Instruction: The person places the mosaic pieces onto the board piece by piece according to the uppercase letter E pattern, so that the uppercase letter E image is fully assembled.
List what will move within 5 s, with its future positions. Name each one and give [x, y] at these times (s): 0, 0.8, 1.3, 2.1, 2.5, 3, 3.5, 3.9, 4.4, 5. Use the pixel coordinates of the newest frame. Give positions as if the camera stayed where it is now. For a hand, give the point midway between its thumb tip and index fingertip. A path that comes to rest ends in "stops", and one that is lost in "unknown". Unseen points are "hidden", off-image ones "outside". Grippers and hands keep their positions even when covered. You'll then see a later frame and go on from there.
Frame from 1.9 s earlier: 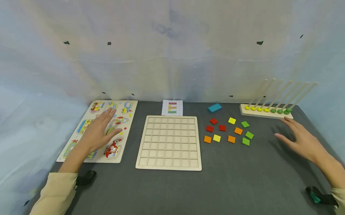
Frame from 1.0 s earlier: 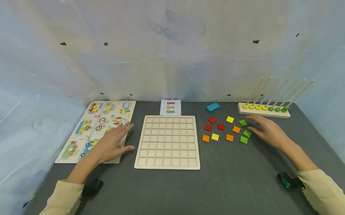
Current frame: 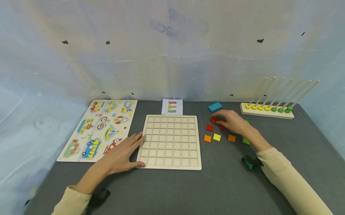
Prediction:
red square tile: [213, 121] [213, 122] [207, 122] [188, 122] [175, 122] [163, 124] stops
right hand: [213, 120] [210, 119] [203, 119] [184, 120] [171, 120] [158, 121] [158, 121] [160, 124] [179, 120] [202, 124]

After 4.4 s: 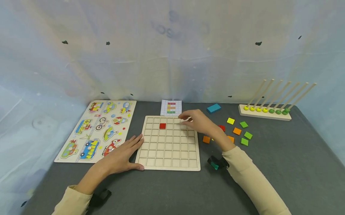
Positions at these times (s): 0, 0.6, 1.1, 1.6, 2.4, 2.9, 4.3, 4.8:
red square tile: [209, 129] [209, 129] [209, 127] [206, 128] [189, 123] [175, 123] [170, 126] [170, 126]
right hand: [178, 121] [201, 125] [204, 128] [201, 126] [183, 120] [170, 120] [166, 122] [186, 122]

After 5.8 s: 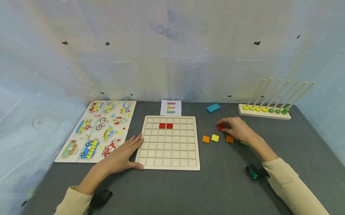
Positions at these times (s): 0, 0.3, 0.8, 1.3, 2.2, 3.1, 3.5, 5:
red square tile: [220, 127] [220, 128] [213, 126] [200, 124] [177, 124] stops
right hand: [218, 128] [218, 126] [209, 124] [196, 121] [173, 121] [174, 123] [190, 124] [212, 136]

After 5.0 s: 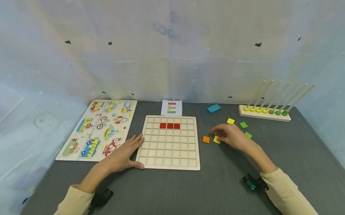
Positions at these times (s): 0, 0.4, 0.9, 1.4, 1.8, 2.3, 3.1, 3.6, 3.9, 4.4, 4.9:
yellow square tile: [217, 139] [215, 136] [205, 133] [191, 132] [179, 131] [163, 131] stops
right hand: [213, 136] [211, 133] [200, 131] [185, 129] [172, 129] [157, 128] [156, 129] [160, 130] [170, 132] [192, 133] [201, 138]

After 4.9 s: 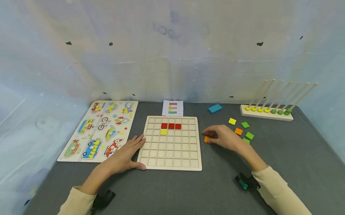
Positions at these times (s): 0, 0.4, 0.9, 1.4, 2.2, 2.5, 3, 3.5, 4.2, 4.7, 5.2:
orange square tile: [207, 140] [208, 140] [205, 138] [192, 136] [177, 137] [171, 137] [163, 139] stops
right hand: [203, 138] [204, 139] [200, 135] [186, 134] [169, 133] [164, 133] [157, 134] [158, 137] [190, 133] [219, 134] [228, 140]

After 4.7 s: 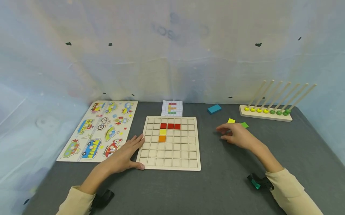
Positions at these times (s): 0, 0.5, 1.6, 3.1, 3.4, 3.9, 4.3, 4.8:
orange square tile: [231, 140] [232, 141] [216, 137] [170, 138] stops
right hand: [218, 135] [227, 140] [211, 134] [164, 135] [163, 137] [169, 136] [196, 131] [229, 131]

